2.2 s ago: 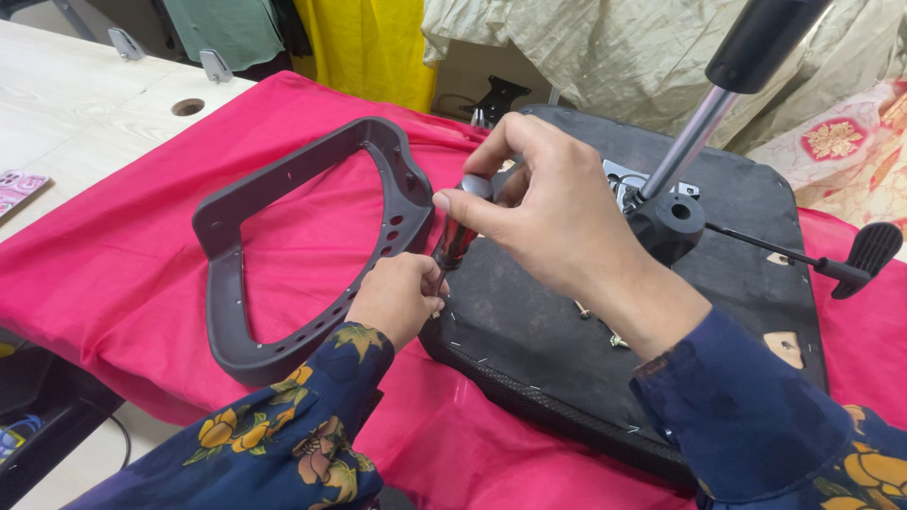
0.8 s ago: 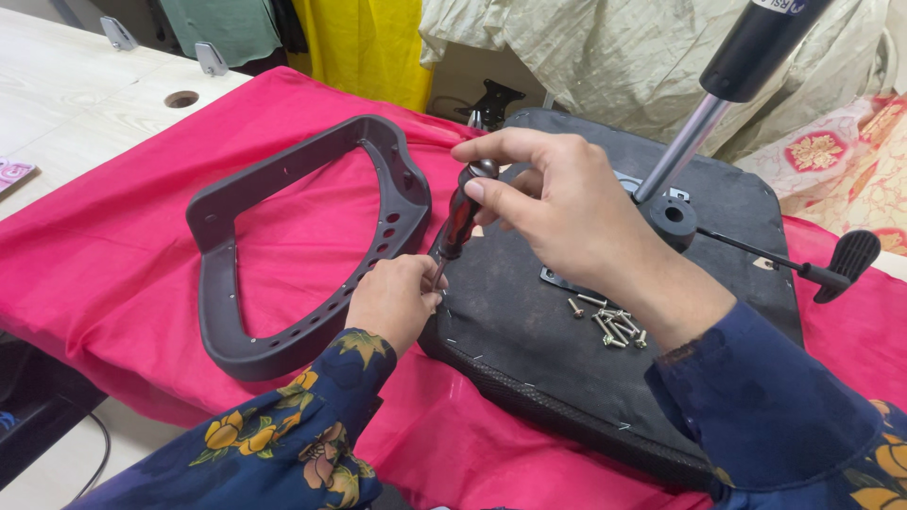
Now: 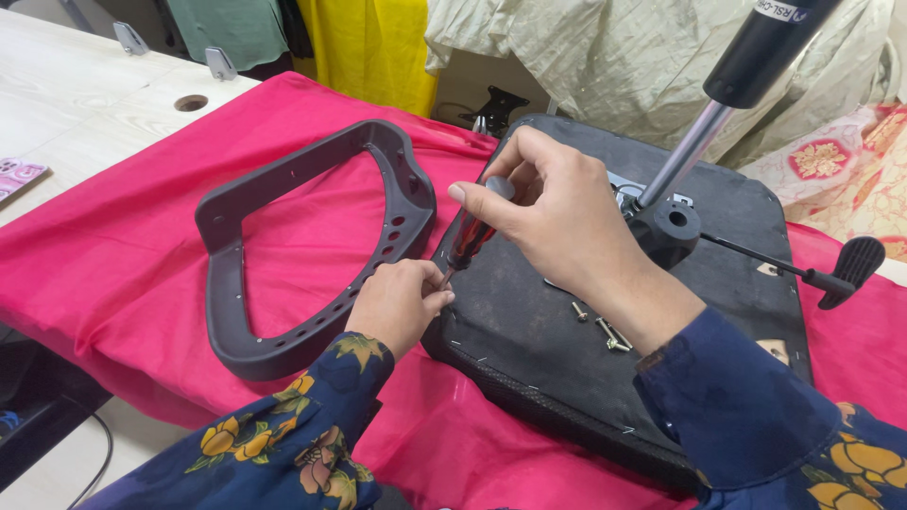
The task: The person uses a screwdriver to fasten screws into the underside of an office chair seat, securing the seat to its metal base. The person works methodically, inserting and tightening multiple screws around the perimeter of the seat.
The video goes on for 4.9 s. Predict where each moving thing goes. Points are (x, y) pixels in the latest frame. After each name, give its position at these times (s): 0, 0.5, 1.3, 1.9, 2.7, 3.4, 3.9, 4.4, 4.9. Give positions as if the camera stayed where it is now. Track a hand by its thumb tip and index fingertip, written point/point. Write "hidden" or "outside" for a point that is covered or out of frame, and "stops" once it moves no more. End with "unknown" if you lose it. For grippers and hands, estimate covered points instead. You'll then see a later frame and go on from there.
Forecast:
red and black screwdriver: (472, 237) (475, 234) (468, 239) (469, 241) (467, 237) (468, 233) (477, 243) (472, 236) (456, 224)
left hand: (450, 296)/(442, 294) (447, 312)/(443, 288) (462, 309)/(447, 280) (462, 308)/(448, 279) (462, 306)/(450, 280) (462, 306)/(445, 268) stops
right hand: (457, 187)/(492, 186) (474, 185)/(498, 182) (461, 178)/(478, 172) (467, 186)/(490, 181) (474, 168)/(471, 177) (486, 164)/(474, 169) (474, 196)/(490, 196) (482, 188)/(500, 186) (476, 166)/(457, 154)

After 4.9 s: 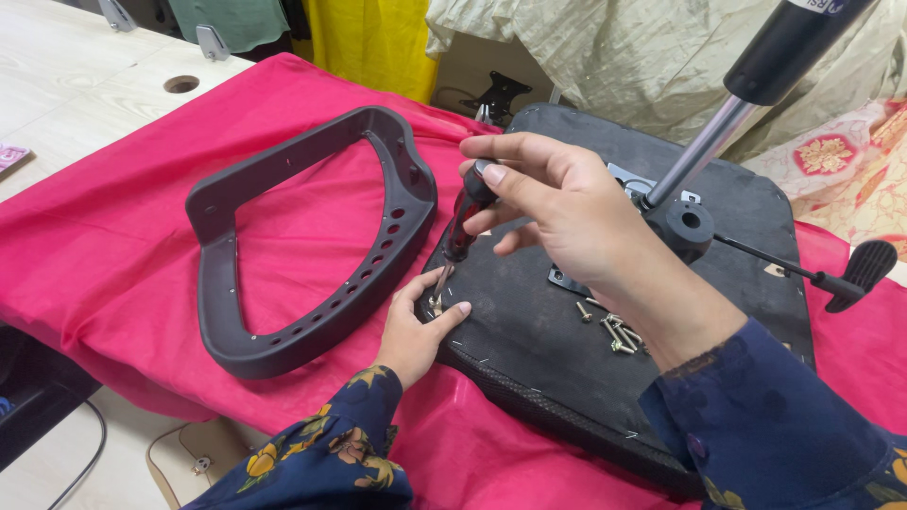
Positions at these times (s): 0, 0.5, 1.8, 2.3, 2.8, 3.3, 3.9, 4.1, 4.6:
left hand: (465, 310)/(444, 271) (464, 312)/(444, 272) (453, 306)/(439, 270) (450, 306)/(434, 270) (450, 305)/(433, 268) (442, 300)/(428, 289) (434, 297)/(422, 290) (435, 302)/(427, 291) (442, 294)/(422, 291)
right hand: (488, 166)/(467, 152) (491, 157)/(476, 169) (473, 163)/(476, 166) (461, 188)/(485, 159) (463, 198)/(497, 187) (484, 168)/(456, 150) (499, 163)/(475, 159) (478, 185)/(471, 168) (478, 171)/(479, 160)

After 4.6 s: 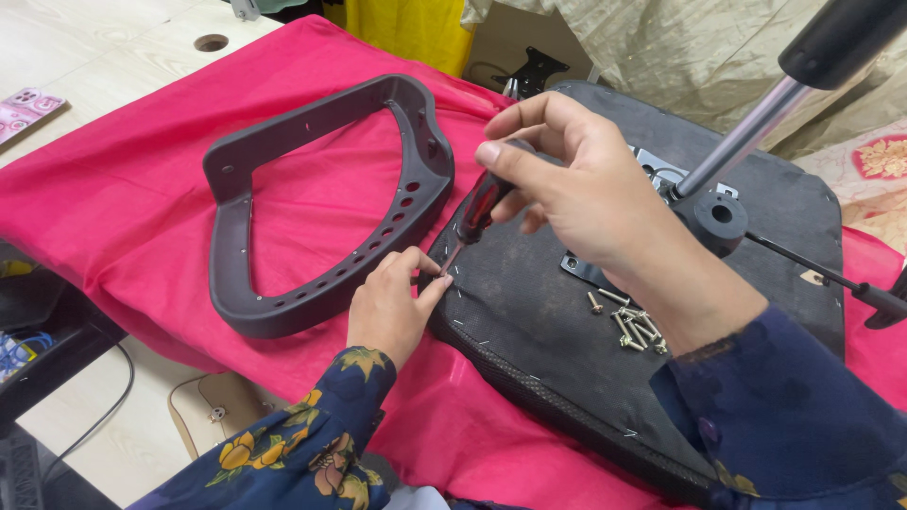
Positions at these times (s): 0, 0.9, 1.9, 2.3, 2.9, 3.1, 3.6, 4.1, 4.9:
red and black screwdriver: (482, 207) (485, 199) (493, 217) (482, 208) (510, 231) (503, 215) (510, 225) (552, 320) (740, 377)
left hand: (448, 278)/(428, 272) (445, 279)/(434, 271) (444, 284)/(431, 273) (444, 284)/(432, 273) (450, 283)/(435, 274) (448, 283)/(437, 275) (448, 283)/(439, 272) (448, 280)/(443, 266) (590, 337)/(585, 298)
right hand: (490, 150)/(493, 139) (505, 148)/(493, 130) (490, 171)/(527, 171) (500, 182)/(487, 142) (502, 181)/(535, 177) (522, 172)/(510, 147) (513, 172)/(550, 187) (599, 324)/(575, 305) (696, 394)/(692, 405)

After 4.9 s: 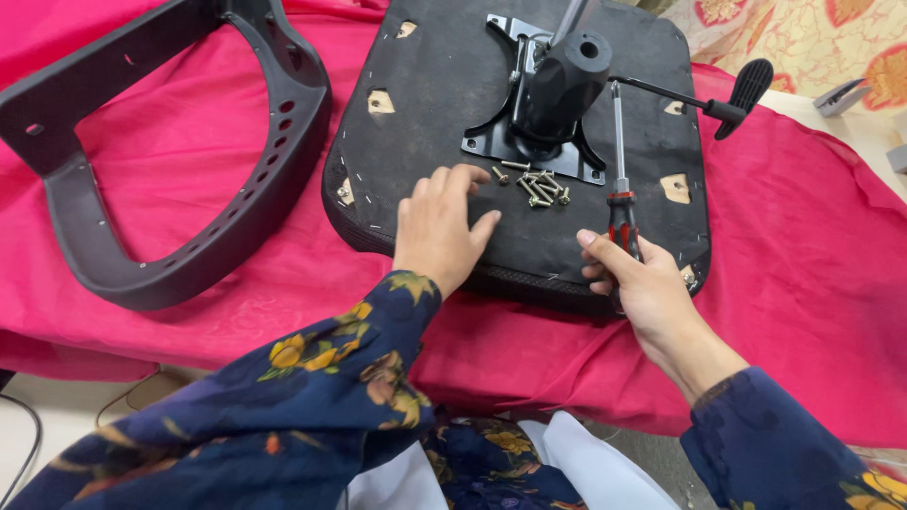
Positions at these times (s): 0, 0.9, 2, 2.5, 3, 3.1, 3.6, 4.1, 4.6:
red and black screwdriver: (621, 213) (618, 223) (719, 212) (705, 199) (753, 155) (788, 134) (786, 105) (768, 99) (770, 106)
silver screw: (500, 176) (515, 174) (637, 168) (642, 175) (655, 174) (652, 175) (680, 159) (678, 158) (672, 165)
left hand: (492, 215)/(479, 179) (517, 176)/(516, 170) (626, 159)/(617, 164) (635, 168)/(618, 176) (652, 180)/(641, 173) stops
right hand: (589, 238)/(589, 250) (592, 244)/(590, 259) (697, 235)/(686, 250) (683, 220)/(677, 240) (765, 173)/(785, 143) (791, 148)/(835, 111) (771, 107)/(819, 76) (805, 55)/(795, 58) (814, 70)/(811, 39)

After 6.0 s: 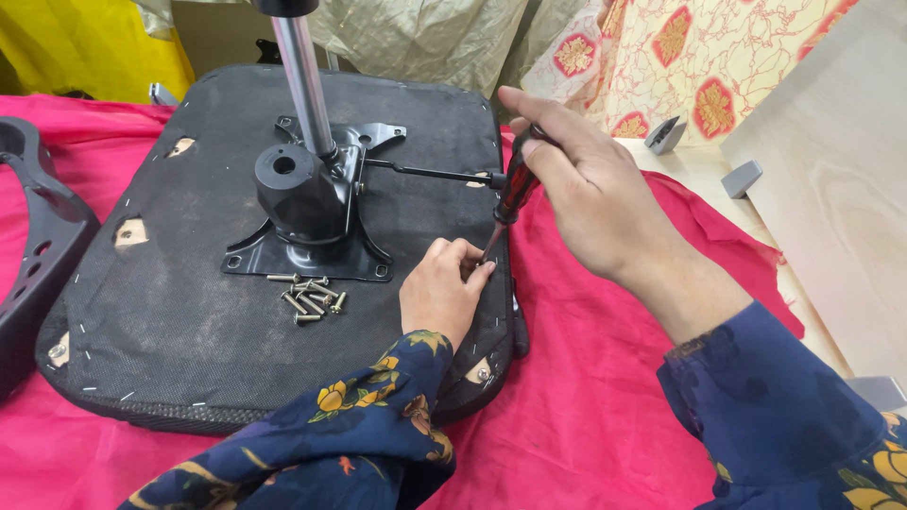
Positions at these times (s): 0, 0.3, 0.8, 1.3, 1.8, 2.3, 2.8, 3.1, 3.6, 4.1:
red and black screwdriver: (513, 193) (518, 189) (527, 190) (536, 191) (528, 205) (507, 280) (507, 286) stops
right hand: (534, 147)/(509, 96) (535, 140)/(512, 100) (530, 136)/(532, 109) (563, 130)/(584, 115) (569, 224)/(560, 188) (499, 310)/(484, 274) (490, 307)/(490, 288) (490, 306)/(488, 290) (487, 311)/(486, 300) (487, 301)/(486, 297)

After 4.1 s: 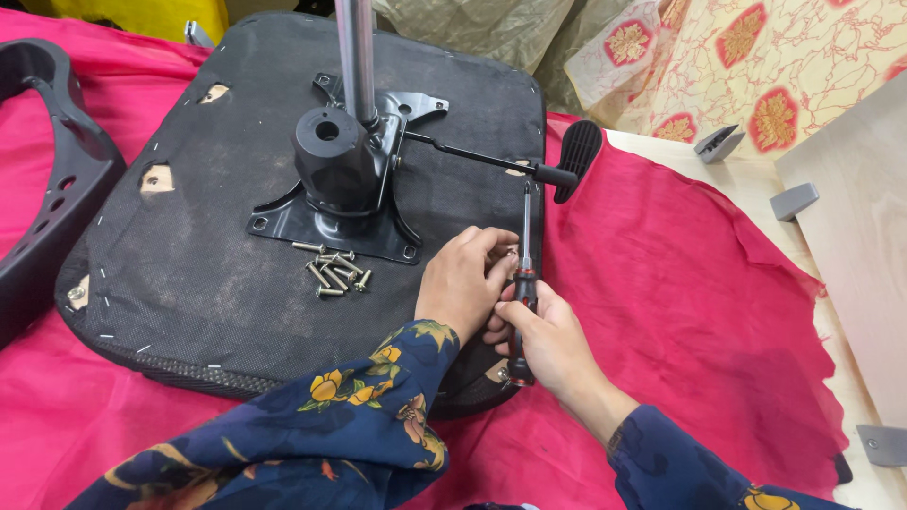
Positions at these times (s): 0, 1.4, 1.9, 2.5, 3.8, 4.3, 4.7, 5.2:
red and black screwdriver: (524, 292) (586, 215) (577, 211) (576, 203) (565, 202) (555, 201) (561, 201) (575, 196)
left hand: (514, 260)/(511, 250) (512, 266)/(515, 256) (513, 264)/(514, 253) (515, 267)/(509, 256) (517, 269)/(512, 261) (517, 268)/(499, 264) stops
right hand: (503, 302)/(501, 297) (596, 203)/(621, 157) (575, 202)/(597, 146) (600, 163)/(591, 148) (577, 150)/(583, 121) (576, 138)/(575, 92) (589, 151)/(576, 127) (611, 153)/(608, 114)

